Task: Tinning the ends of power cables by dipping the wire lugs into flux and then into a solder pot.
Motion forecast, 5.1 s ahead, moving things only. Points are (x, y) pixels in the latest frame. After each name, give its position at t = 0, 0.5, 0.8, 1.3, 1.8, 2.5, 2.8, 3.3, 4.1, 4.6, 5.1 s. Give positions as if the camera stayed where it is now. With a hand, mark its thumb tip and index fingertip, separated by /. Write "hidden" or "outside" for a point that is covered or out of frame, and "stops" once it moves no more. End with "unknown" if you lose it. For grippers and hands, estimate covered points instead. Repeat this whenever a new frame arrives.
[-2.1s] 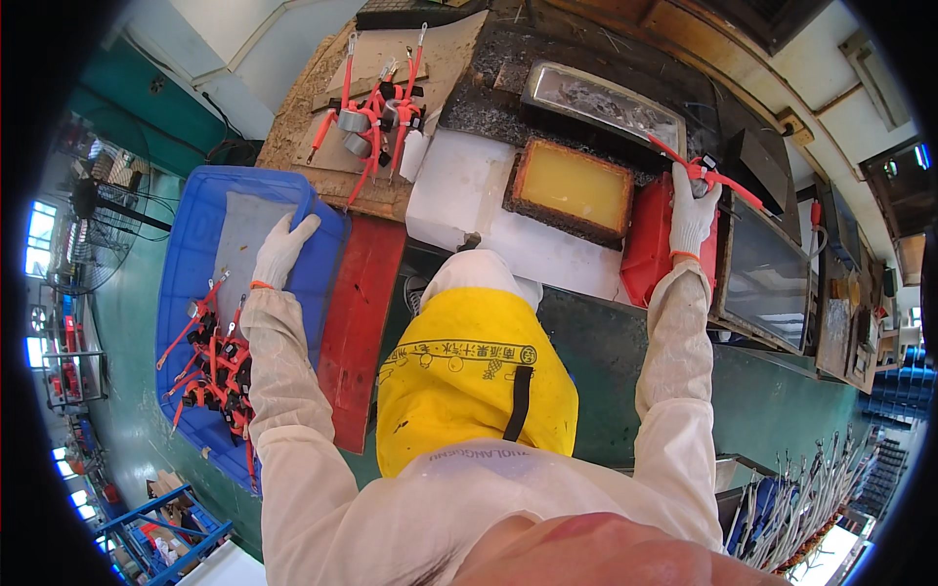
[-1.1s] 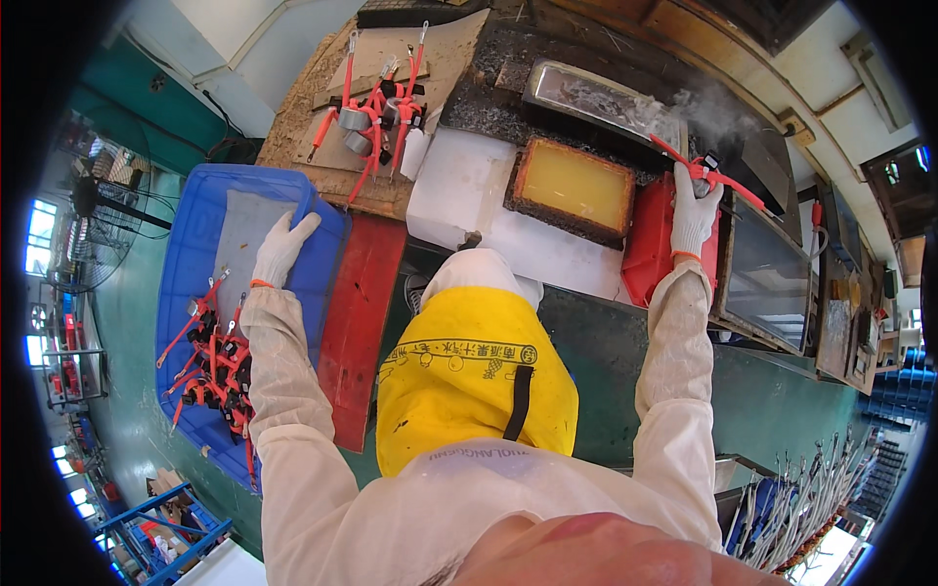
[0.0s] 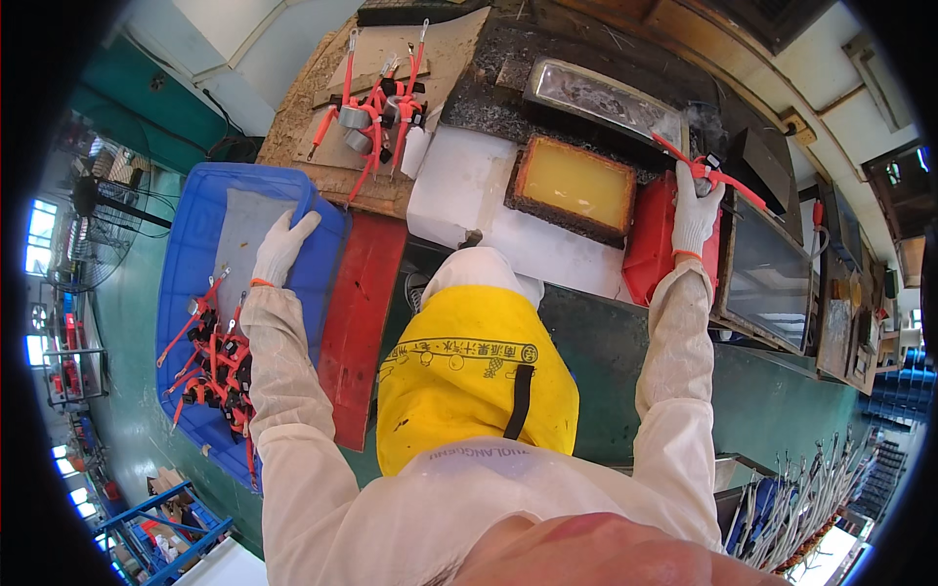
metal-cored coil with red cables: (705, 174) (703, 173) (706, 176) (709, 177) (713, 181) (716, 184) (715, 183) (722, 187) (734, 336) (678, 354) (644, 326)
left hand: (314, 215)/(300, 213) (313, 215)/(301, 214) (314, 215)/(299, 213) (312, 216)/(299, 213) (313, 215)/(301, 213) (314, 216)/(301, 212) (313, 215)/(303, 212) (315, 213)/(302, 209) (322, 208)/(302, 195) (654, 362)/(682, 335) (628, 330)/(646, 316)
right hand: (679, 166)/(713, 175) (679, 166)/(711, 176) (681, 165)/(714, 175) (686, 165)/(717, 179) (692, 167)/(726, 189) (696, 169)/(725, 191) (696, 169)/(725, 192) (706, 172)/(727, 189) (764, 344)/(740, 324) (698, 348)/(677, 325) (681, 318)/(652, 295)

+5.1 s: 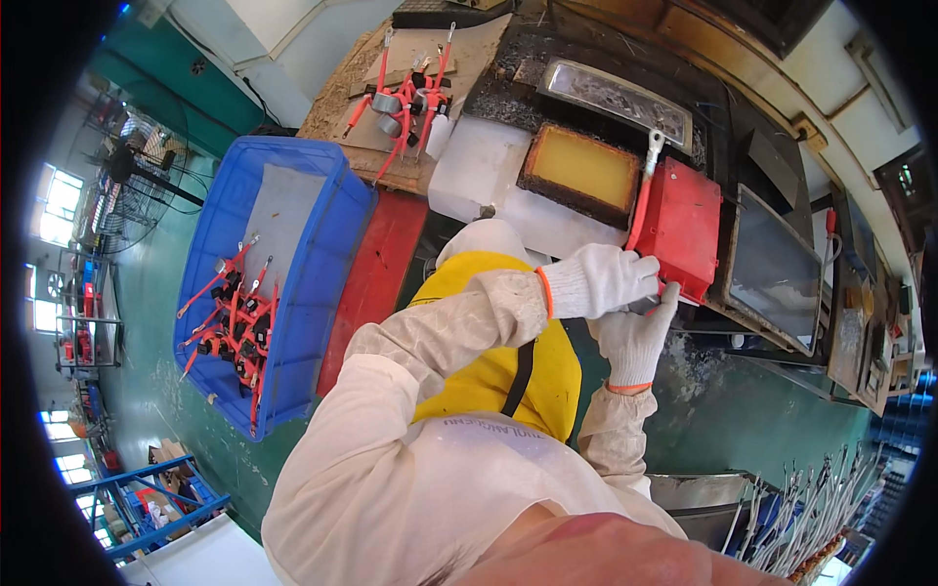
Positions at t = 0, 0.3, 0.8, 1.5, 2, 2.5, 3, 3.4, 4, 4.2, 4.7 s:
metal-cored coil with red cables: (642, 292) (596, 182) (411, 115) (430, 105) (435, 84) (446, 92) stops
left hand: (628, 297)/(645, 284) (578, 196)/(596, 177) (398, 122)/(410, 106) (428, 109)/(434, 99) (434, 99)/(442, 86) (448, 109)/(461, 89) (346, 203)/(333, 174) (258, 325)/(247, 322) (214, 330)/(214, 326) (243, 329)/(241, 329) (259, 326)/(253, 326)
right hand: (680, 287)/(650, 263) (654, 254)/(603, 237) (686, 248)/(679, 231) (702, 213)/(697, 207) (702, 214)/(697, 208) (703, 212)/(698, 207) (710, 213)/(704, 206) (716, 209)/(711, 203) stops

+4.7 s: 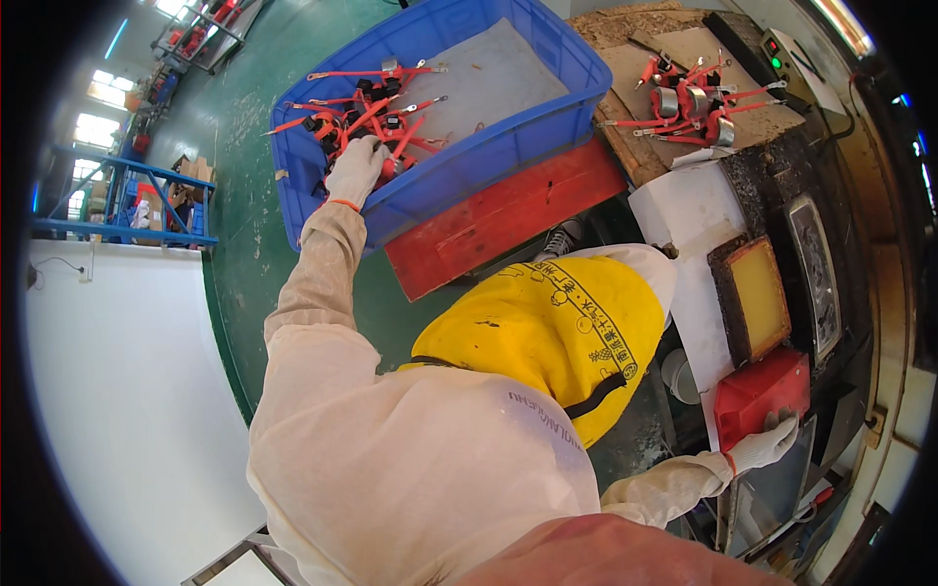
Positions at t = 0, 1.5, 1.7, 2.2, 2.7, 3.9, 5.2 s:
metal-cored coil with red cables: (385, 164) (714, 319) (708, 326) (692, 327) (716, 348) (786, 376) (814, 393)
left hand: (385, 148)/(377, 143) (681, 311)/(690, 313) (680, 272)/(698, 287) (679, 275)/(685, 286) (688, 281)/(703, 285) (576, 108)/(563, 100) (579, 108)/(565, 99)
right hand: (796, 421)/(796, 411) (711, 344)/(743, 316) (725, 352)/(740, 316) (739, 343)/(713, 299) (693, 355)/(740, 322) (765, 362)/(805, 367) (811, 363)/(819, 400)

